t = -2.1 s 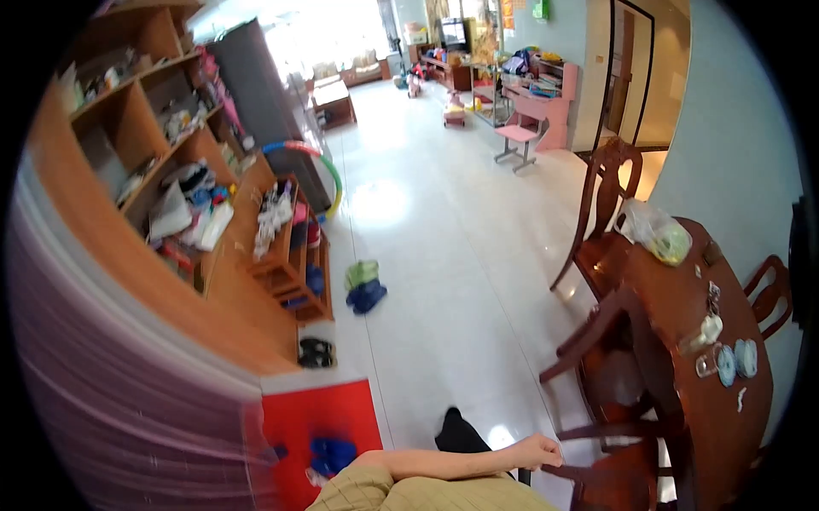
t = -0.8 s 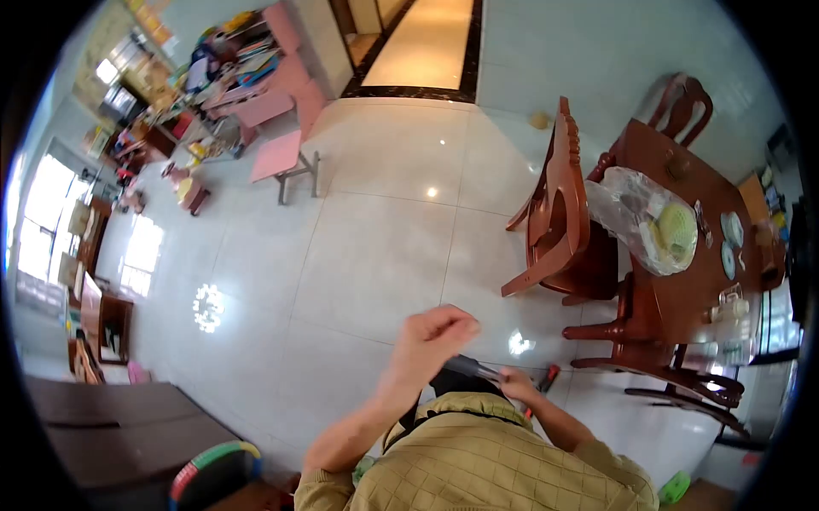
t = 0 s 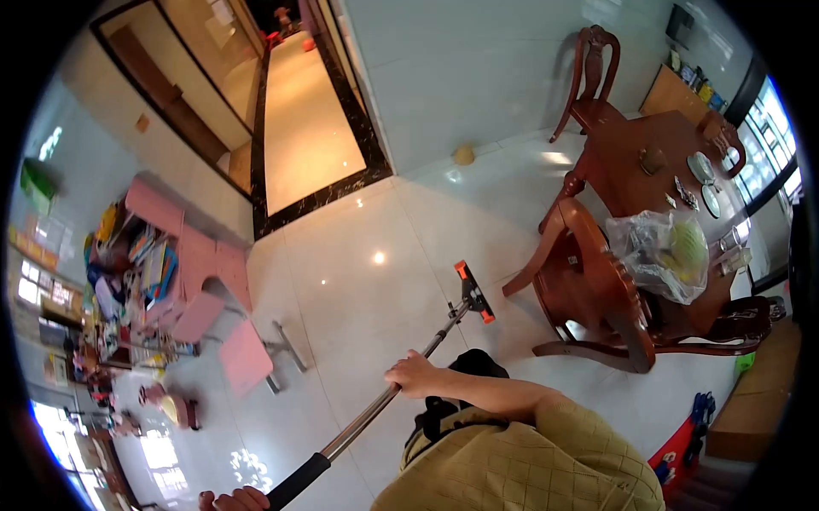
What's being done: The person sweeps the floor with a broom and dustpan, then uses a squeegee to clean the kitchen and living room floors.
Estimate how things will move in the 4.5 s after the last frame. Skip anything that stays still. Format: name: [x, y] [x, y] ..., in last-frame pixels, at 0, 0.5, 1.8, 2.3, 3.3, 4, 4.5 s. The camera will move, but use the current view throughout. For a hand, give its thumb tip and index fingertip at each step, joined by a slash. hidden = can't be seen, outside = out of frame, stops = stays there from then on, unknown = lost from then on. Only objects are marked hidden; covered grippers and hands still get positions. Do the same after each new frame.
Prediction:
sponge mop with metal pole and orange-black head: [401, 382] hidden [425, 142] [490, 131] [556, 135] [513, 129] [508, 98]

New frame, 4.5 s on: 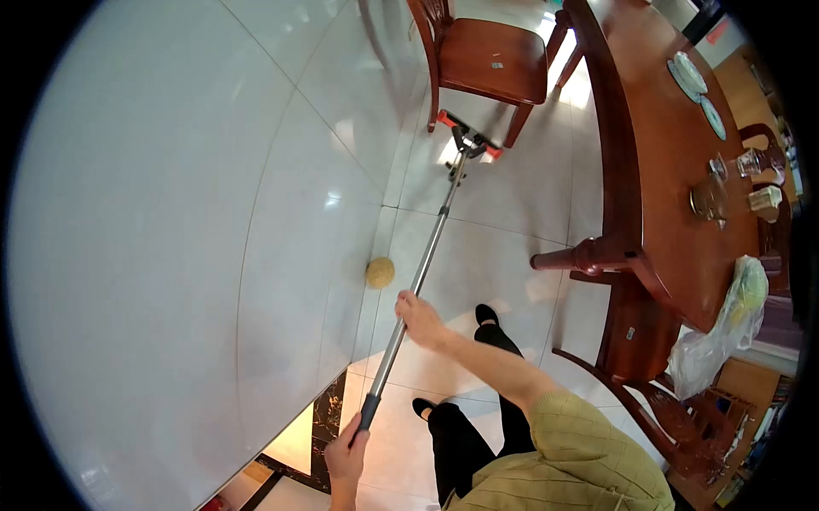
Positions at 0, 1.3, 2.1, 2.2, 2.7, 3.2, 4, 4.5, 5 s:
sponge mop with metal pole and orange-black head: [426, 262] [423, 338] [409, 415] [409, 424] [386, 489] [403, 464] [430, 485] [423, 504] [464, 464]
small yellow ball: [379, 272] [379, 272] [379, 272] [379, 272] [362, 428] [387, 359] stops
left hand: [363, 433]/[355, 418] [431, 486]/[423, 478] outside outside outside outside outside outside outside
right hand: [407, 317]/[401, 309] [436, 384]/[423, 367] [415, 452]/[411, 443] [417, 455]/[413, 447] outside [397, 493]/[392, 488] [415, 498]/[413, 491] outside [431, 492]/[432, 490]

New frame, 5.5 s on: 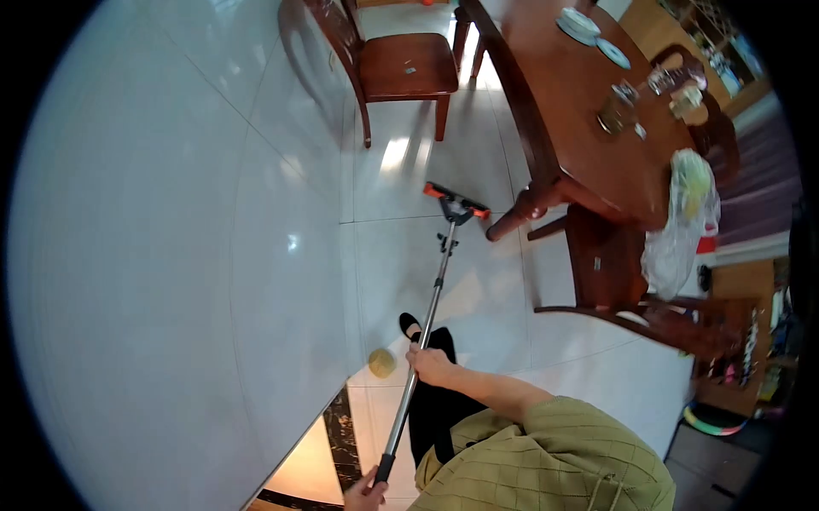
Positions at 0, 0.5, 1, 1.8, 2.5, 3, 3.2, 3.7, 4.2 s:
sponge mop with metal pole and orange-black head: [429, 319] [458, 184] [486, 134] [441, 205] [448, 205] [386, 384] [430, 420] [450, 500] outside
left hand: [382, 482]/[377, 467] [422, 271]/[420, 270] [466, 145]/[468, 151] [318, 312]/[322, 314] [369, 262]/[367, 256] outside/[354, 506] outside outside outside
right hand: [419, 366]/[416, 361] [460, 219]/[458, 213] [504, 134]/[497, 132] [418, 252]/[416, 247] [455, 234]/[453, 231] [405, 359]/[393, 352] [429, 352]/[416, 351] [444, 421]/[442, 420] outside

